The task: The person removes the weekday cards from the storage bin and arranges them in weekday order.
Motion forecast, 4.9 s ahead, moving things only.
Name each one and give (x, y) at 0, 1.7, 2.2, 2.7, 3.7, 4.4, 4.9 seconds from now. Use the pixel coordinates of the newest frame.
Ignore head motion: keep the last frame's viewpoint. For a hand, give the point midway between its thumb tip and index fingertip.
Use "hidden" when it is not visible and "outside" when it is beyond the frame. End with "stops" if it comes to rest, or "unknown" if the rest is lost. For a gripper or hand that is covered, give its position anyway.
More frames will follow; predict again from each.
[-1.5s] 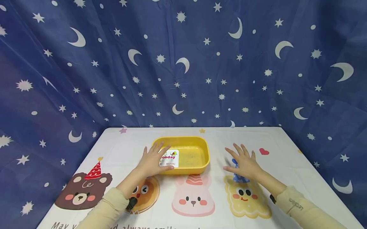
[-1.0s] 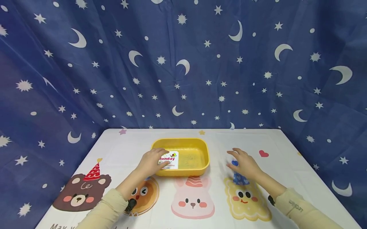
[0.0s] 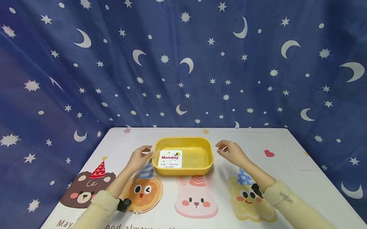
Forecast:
Monday flashcard: (170, 159) (170, 159) (170, 159) (170, 159) (170, 158) (175, 154) (181, 149)

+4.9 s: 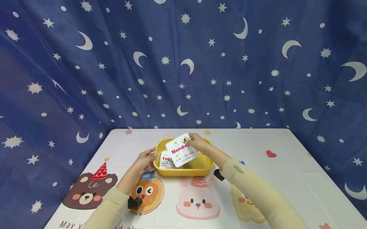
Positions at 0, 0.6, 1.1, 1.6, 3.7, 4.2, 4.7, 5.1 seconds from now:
Monday flashcard: (182, 150) (193, 149) (210, 150) (227, 148) (224, 150) stops
right hand: (184, 141) (199, 142) (216, 144) (234, 144) (230, 147) (230, 145) (221, 138) (210, 136)

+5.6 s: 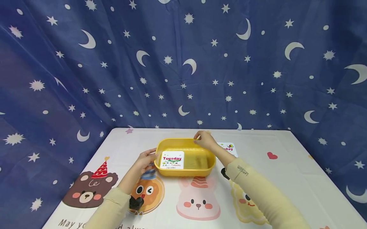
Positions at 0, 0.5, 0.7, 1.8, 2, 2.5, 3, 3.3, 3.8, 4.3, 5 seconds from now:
Tuesday flashcard: (172, 160) (172, 160) (172, 160) (172, 160) (172, 159) (173, 159) (174, 158) (174, 158) (177, 154) (182, 150) (197, 156)
right hand: (194, 141) (184, 147) (184, 148) (178, 158) (179, 158) (181, 154) (182, 153) (182, 151) (183, 144) (189, 140) (204, 145)

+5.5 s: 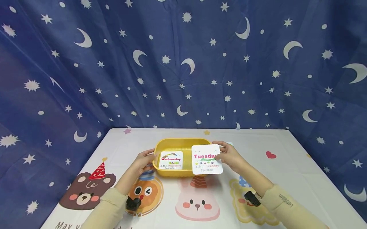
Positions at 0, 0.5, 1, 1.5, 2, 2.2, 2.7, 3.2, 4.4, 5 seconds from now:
Tuesday flashcard: (207, 159) (222, 157) (237, 154) (253, 157) (253, 152) (252, 149) (249, 149) (248, 148) (248, 151) (249, 151)
right hand: (213, 150) (231, 150) (244, 148) (262, 153) (262, 148) (261, 145) (257, 144) (256, 145) (257, 147) (254, 143)

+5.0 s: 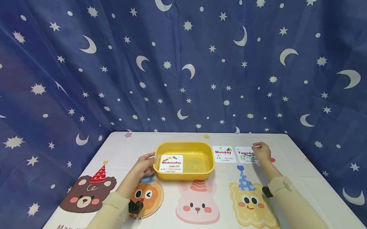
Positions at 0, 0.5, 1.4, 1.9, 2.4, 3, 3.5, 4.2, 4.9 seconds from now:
Wednesday flashcard: (171, 163) (171, 163) (171, 163) (171, 163) (171, 163) (171, 162) (170, 160) (171, 157) (179, 154)
right hand: (253, 146) (235, 142) (180, 148) (178, 153) (177, 159) (177, 160) (175, 156) (176, 149) (184, 145)

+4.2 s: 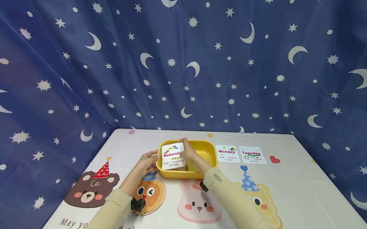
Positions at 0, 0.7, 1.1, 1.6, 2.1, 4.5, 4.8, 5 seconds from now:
Wednesday flashcard: (174, 156) (182, 153) (190, 155) (206, 158) (225, 164) hidden (279, 155) (278, 156)
right hand: (179, 148) (187, 144) (196, 145) (213, 148) (232, 154) unknown

